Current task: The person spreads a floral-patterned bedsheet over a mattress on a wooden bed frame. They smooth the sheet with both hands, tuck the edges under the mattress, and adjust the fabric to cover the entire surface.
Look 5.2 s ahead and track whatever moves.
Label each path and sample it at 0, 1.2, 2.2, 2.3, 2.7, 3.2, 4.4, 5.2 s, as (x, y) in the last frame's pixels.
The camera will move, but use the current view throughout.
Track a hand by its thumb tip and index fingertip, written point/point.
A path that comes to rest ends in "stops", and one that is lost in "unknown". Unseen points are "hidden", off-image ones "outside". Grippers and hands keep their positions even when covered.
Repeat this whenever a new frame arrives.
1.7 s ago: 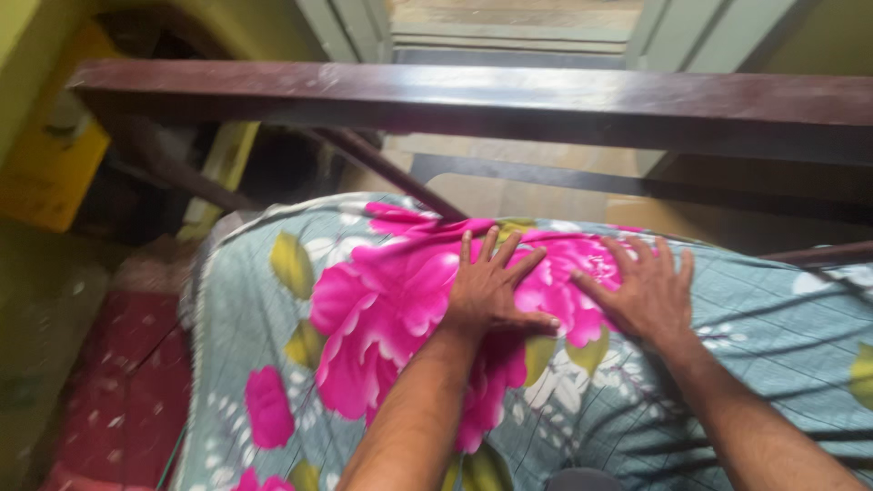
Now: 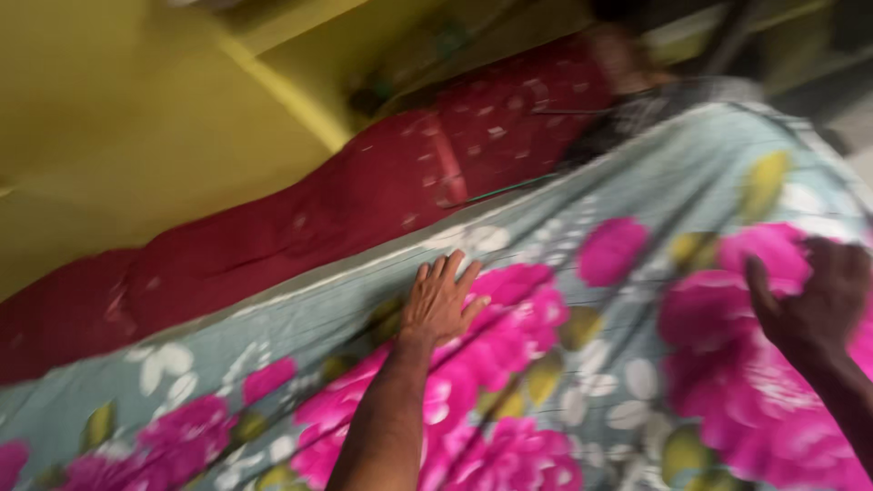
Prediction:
grey-blue bedsheet with pink flowers: (546, 355) (346, 327) (448, 281) (449, 274) (452, 267) (425, 258) (406, 269) (372, 311)
left hand: (485, 301)/(475, 261) (212, 241)/(204, 227) (409, 166)/(412, 140) (404, 156)/(406, 135) (400, 154)/(390, 134) (401, 157)/(391, 136) (384, 169)/(379, 147) (367, 240)/(354, 200)
right hand: (777, 264)/(820, 252) (442, 151)/(448, 150) (608, 108)/(610, 109) (609, 88)/(611, 90) (619, 59)/(623, 51) (570, 157)/(599, 127) (583, 176)/(607, 144) (369, 216)/(386, 168)

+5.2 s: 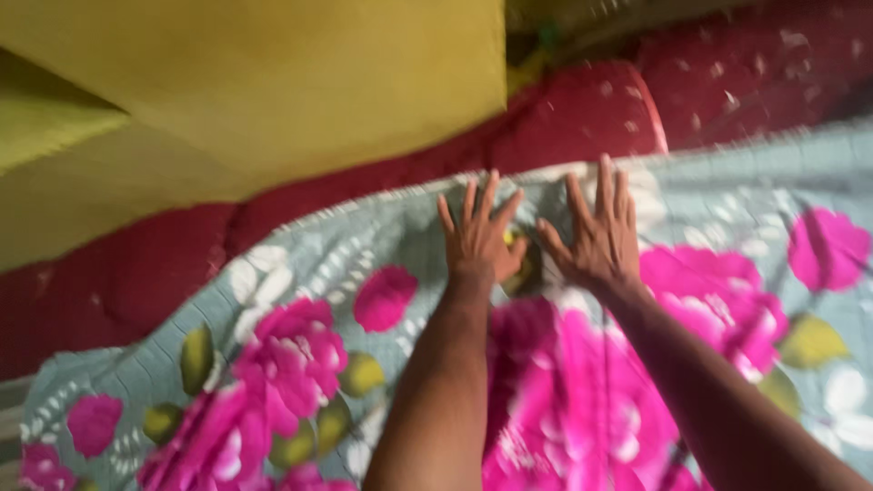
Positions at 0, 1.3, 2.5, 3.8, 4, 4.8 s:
grey-blue bedsheet with pink flowers: (518, 341) (273, 364) (239, 382) (238, 380) (235, 383) (245, 371)
left hand: (519, 252)/(508, 200) (208, 383)/(179, 328) (225, 388)/(188, 331) (219, 402)/(211, 335) stops
right hand: (533, 225)/(565, 169) (281, 297)/(284, 249) (233, 309)/(271, 252) (250, 310)/(294, 257) (255, 305)/(300, 254) (240, 307)/(281, 253)

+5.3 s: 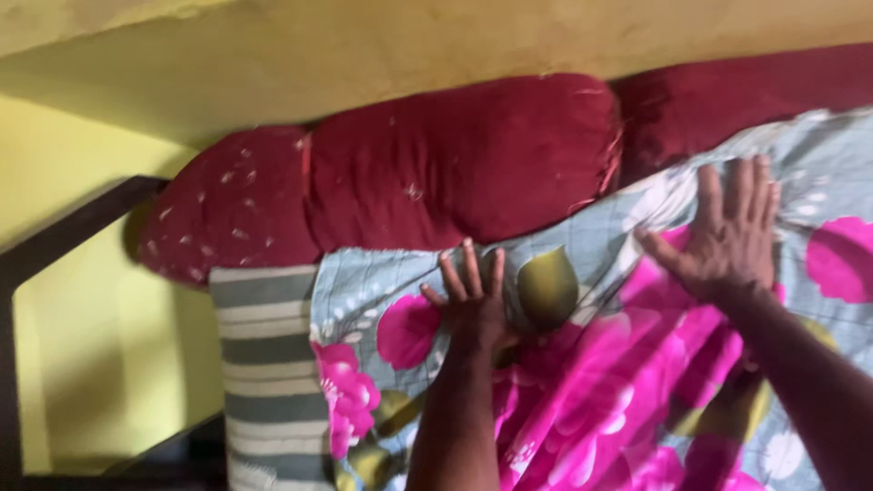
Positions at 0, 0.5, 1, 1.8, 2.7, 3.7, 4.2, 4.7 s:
grey-blue bedsheet with pink flowers: (600, 341) (590, 355) (597, 435) (443, 347) (523, 467) outside outside outside
left hand: (536, 327)/(495, 239) (534, 331)/(481, 236) (398, 303)/(350, 267) (94, 160)/(93, 153) (229, 351)/(226, 321) outside/(313, 405) outside/(300, 426) outside/(290, 436)
right hand: (635, 231)/(710, 157) (619, 227)/(684, 159) (413, 373)/(438, 348) (195, 292)/(186, 253) outside/(317, 467) outside outside outside

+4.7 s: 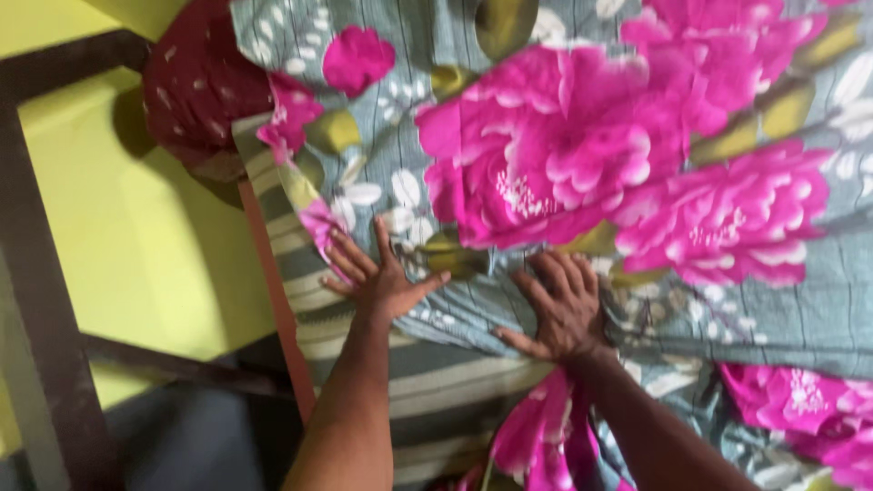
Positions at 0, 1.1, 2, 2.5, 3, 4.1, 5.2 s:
grey-blue bedsheet with pink flowers: (614, 232) (669, 413) (702, 479) (684, 459) outside outside outside
left hand: (449, 283)/(374, 220) (444, 301)/(412, 261) outside/(517, 457) outside/(510, 448) outside outside outside
right hand: (495, 328)/(517, 270) (540, 471)/(589, 358) (589, 473)/(650, 353) (590, 444)/(635, 333) outside outside outside

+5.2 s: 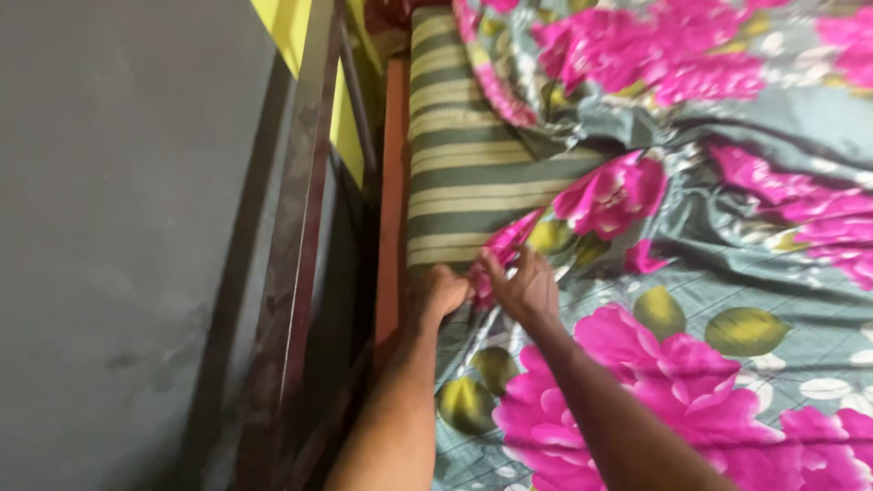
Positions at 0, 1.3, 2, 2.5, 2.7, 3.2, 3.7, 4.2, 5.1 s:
grey-blue bedsheet with pink flowers: (655, 259) (661, 257) (662, 252) (679, 253) (658, 256) (629, 247) (639, 240) (628, 231) (621, 237)
left hand: (467, 280)/(454, 290) (535, 233)/(532, 233) (508, 287)/(493, 294) (537, 173)/(490, 169) (563, 188)/(521, 187) (461, 170)/(429, 156) (515, 164)/(499, 146) (592, 184)/(585, 149) (475, 140)/(435, 126)
right hand: (483, 268)/(513, 258) (560, 243)/(567, 238) (586, 205)/(619, 192) (493, 238)/(494, 223) (453, 283)/(455, 266) (577, 197)/(630, 182) (586, 197)/(601, 196) (536, 253)/(566, 201) (526, 253)/(563, 192)

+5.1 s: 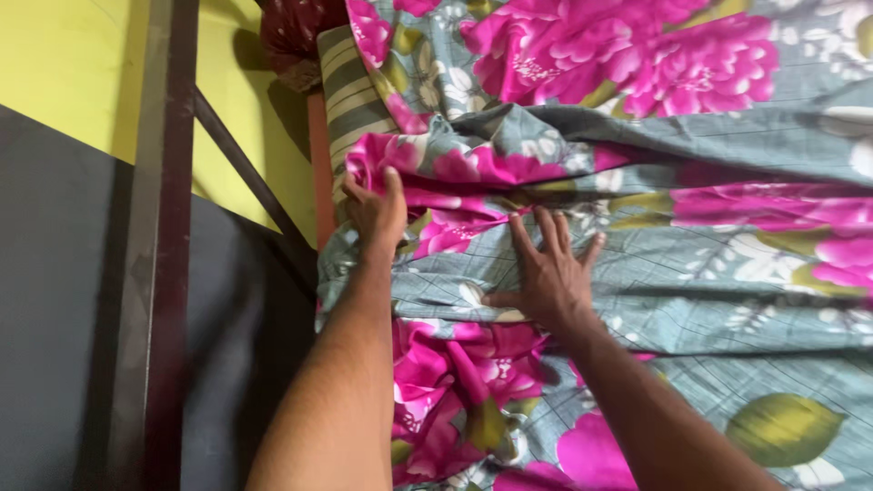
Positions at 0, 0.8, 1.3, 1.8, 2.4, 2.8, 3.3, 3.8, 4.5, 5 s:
grey-blue bedsheet with pink flowers: (607, 252) (592, 241) (632, 277) (689, 410) outside outside outside outside outside outside
left hand: (398, 171)/(345, 170) (362, 163)/(300, 146) (371, 254)/(332, 248) (428, 444)/(371, 399) outside outside outside outside outside outside
right hand: (485, 306)/(517, 213) (528, 196)/(533, 183) (459, 355)/(493, 337) (520, 472)/(555, 451) outside outside outside outside outside outside

